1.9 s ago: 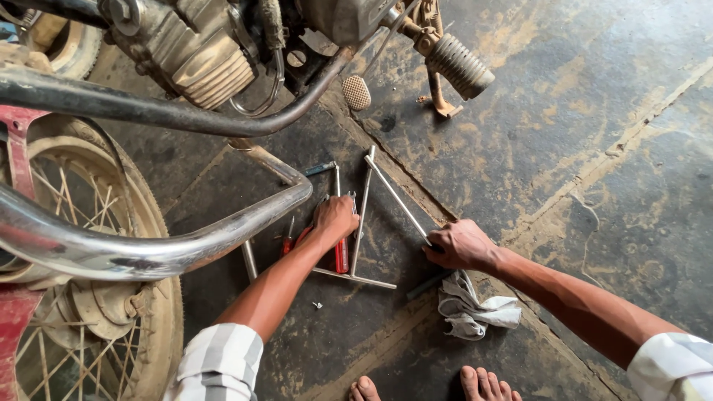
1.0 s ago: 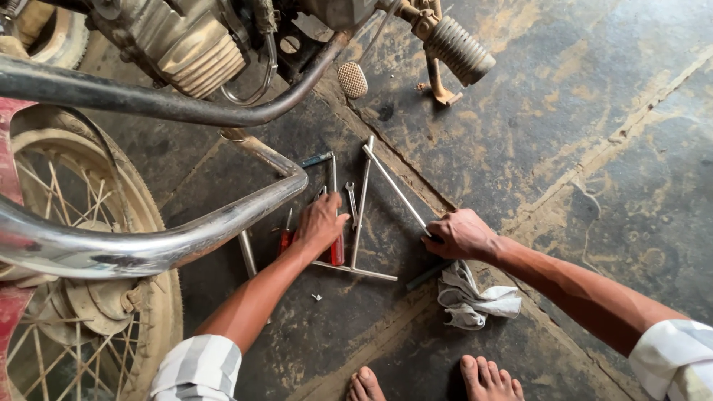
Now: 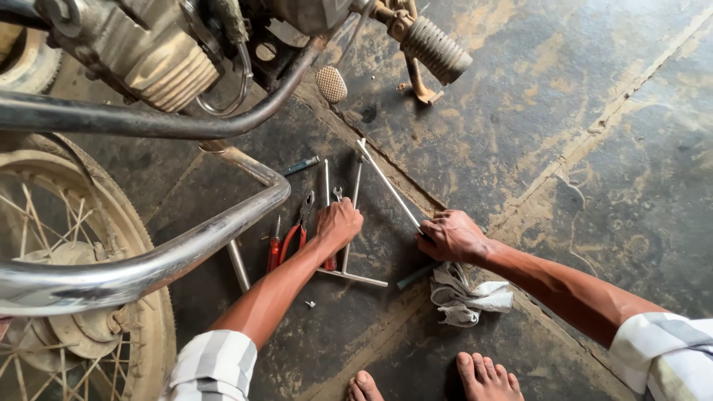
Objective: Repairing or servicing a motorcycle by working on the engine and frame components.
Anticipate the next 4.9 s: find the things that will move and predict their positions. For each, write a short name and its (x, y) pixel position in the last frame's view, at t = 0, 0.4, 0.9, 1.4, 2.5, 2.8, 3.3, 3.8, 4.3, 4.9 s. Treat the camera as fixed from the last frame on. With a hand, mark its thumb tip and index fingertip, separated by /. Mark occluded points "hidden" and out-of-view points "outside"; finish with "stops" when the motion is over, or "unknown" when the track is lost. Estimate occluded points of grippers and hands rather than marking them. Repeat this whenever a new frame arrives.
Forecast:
thin steel T-handle socket wrench: (352, 217) (303, 219) (336, 225) (295, 217) (280, 196) (274, 208) (270, 204) (266, 200) (256, 211) (279, 205)
T-wrench with teal handle: (401, 203) (409, 210) (438, 213) stops
blue utility knife: (302, 166) (302, 166) (302, 166) (302, 166) (302, 166) (302, 166) (302, 166) (302, 166) (324, 171) (352, 151)
left hand: (354, 211)/(349, 217) (308, 215)/(301, 223) (350, 223)/(344, 239) (301, 191)/(310, 195) (274, 163)/(280, 154) (277, 156)/(283, 151) (277, 150)/(283, 160) (280, 202)/(285, 206) (281, 216)/(281, 220) (293, 214)/(288, 207)
right hand: (417, 237)/(433, 239) (421, 237)/(441, 236) (479, 378)/(479, 346) (482, 361)/(492, 358) (293, 228)/(292, 222) (291, 227)/(289, 215) (296, 214)/(290, 195) (285, 230)/(278, 210) (337, 197)/(325, 181) (277, 209)/(281, 208)

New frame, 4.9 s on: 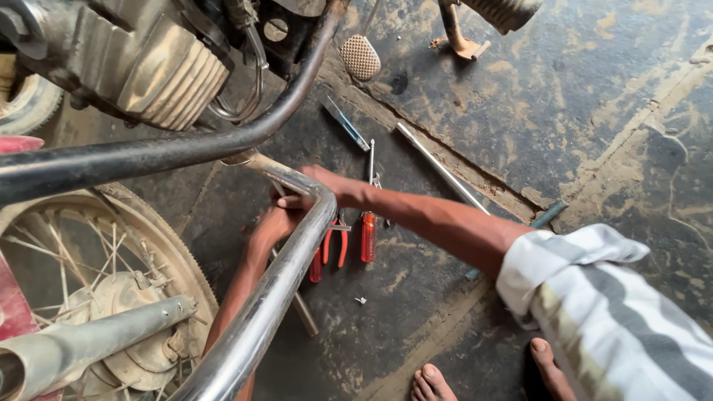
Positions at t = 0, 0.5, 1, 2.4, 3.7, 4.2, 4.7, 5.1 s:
left hand: (302, 203)/(297, 195) (298, 211)/(290, 199) (306, 223)/(302, 215) (289, 188)/(287, 184) (274, 184)/(274, 177) (281, 180)/(268, 176) (279, 181)/(271, 168) (277, 173)/(271, 163)
right hand: (280, 204)/(286, 201) (273, 202)/(293, 196) (263, 202)/(286, 197) (259, 169)/(257, 163) (250, 166)/(245, 155) (249, 153)/(273, 147) (246, 159)/(246, 135) (243, 155)/(243, 141)

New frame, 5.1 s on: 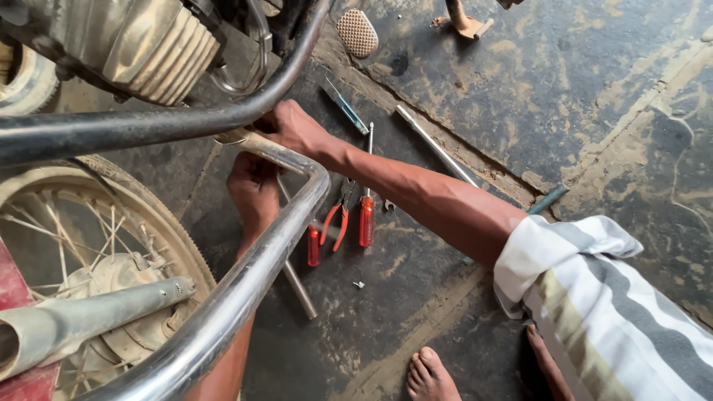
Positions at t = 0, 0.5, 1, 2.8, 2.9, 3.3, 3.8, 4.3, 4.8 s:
thin steel T-handle socket wrench: (282, 187) (304, 194) (365, 197) (386, 181) stops
braided hose with curved metal pipe: (255, 6) (255, 6) (255, 6) (255, 6) (255, 6) (255, 6) (255, 6) outside outside
left hand: (275, 158)/(268, 148) (229, 125)/(246, 111) (246, 115)/(244, 81) (284, 79)/(279, 66) (258, 80)/(264, 65) (274, 92)/(276, 87) (325, 162)/(318, 163) (284, 2)/(226, 1) outside
right hand: (238, 139)/(239, 124) (268, 135)/(280, 153) (370, 142)/(365, 163) (486, 94)/(484, 76) (487, 92)/(484, 75) (488, 81)/(486, 65) (495, 67)/(493, 52) (495, 61)/(493, 46) (495, 58)/(493, 46)

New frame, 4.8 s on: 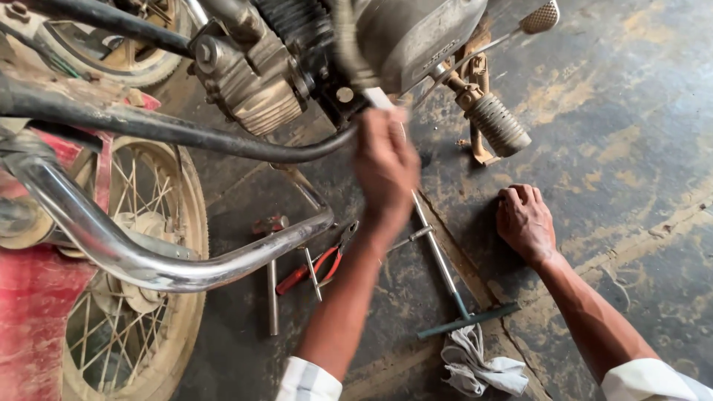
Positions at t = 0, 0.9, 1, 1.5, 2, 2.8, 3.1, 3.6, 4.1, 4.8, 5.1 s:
small silver spanner: (373, 248) (373, 248) (373, 248) (373, 248) (373, 248) (373, 248) (373, 248) (352, 302) (360, 312) hidden hidden
braided hose with curved metal pipe: (365, 82) (402, 103) stops
left hand: (388, 113)/(391, 114) (316, 241)/(312, 228) (303, 251)/(306, 218) (311, 278)/(337, 233) (316, 264)/(336, 244) (192, 171)/(186, 169) (221, 168)/(214, 161) (222, 173)/(216, 156) (223, 179)/(211, 152) (243, 173)/(237, 162) (266, 158)/(256, 141)
right hand: (500, 205)/(502, 195) (509, 205)/(510, 196) (511, 207)/(513, 198) (514, 216)/(517, 206) (445, 325)/(424, 311) (412, 281)/(412, 270) (385, 304)/(372, 277) (375, 307)/(378, 294) (375, 313)/(386, 307) (260, 193)/(267, 179) (246, 185)/(255, 168)

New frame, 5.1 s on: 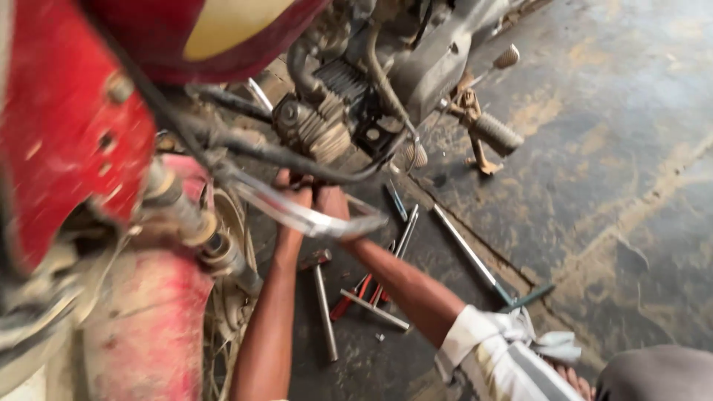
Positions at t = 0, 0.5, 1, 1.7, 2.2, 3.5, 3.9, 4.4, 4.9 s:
small silver spanner: hidden hidden hidden hidden (294, 206) hidden hidden (290, 186) hidden
left hand: (307, 178)/(297, 168) (301, 174)/(295, 168) (297, 174)/(290, 168) (294, 168)/(287, 164) (295, 168)/(284, 160) (295, 147)/(283, 133) (291, 151)/(276, 140) (283, 147)/(276, 143) (274, 144)/(257, 130)
right hand: (298, 199)/(301, 186) (308, 182)/(300, 183) (295, 199)/(299, 193) (301, 198)/(295, 203) (299, 200)/(298, 211) (283, 181)/(281, 174) (290, 186)/(292, 188) (298, 176)/(302, 195) (283, 180)/(282, 179)

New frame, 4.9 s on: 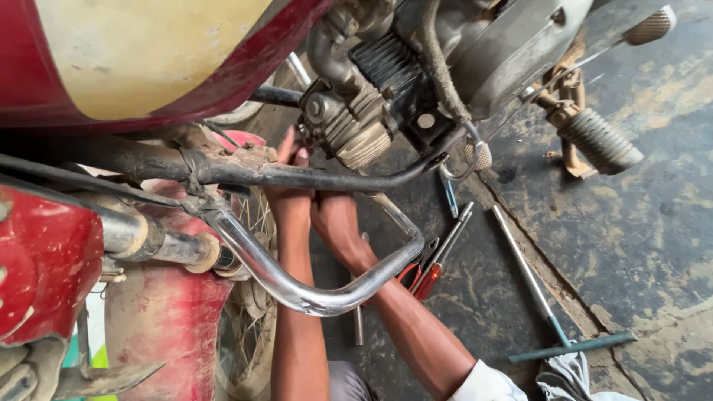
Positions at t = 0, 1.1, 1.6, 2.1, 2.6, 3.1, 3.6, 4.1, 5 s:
left hand: (305, 151)/(290, 130) (307, 145)/(300, 131) (310, 154)/(300, 135) (313, 147)/(300, 126) (313, 150)/(301, 128) (314, 158)/(310, 130) (316, 158)/(305, 128) (325, 147)/(308, 119) (319, 143)/(320, 126)
right hand: (311, 190)/(311, 186) (326, 183)/(321, 189) (320, 191)/(316, 185) (314, 173)/(311, 168) (326, 189)/(328, 201) (322, 192)/(330, 199) (309, 179)/(314, 165) (309, 158)/(310, 130) (314, 167)/(320, 140)

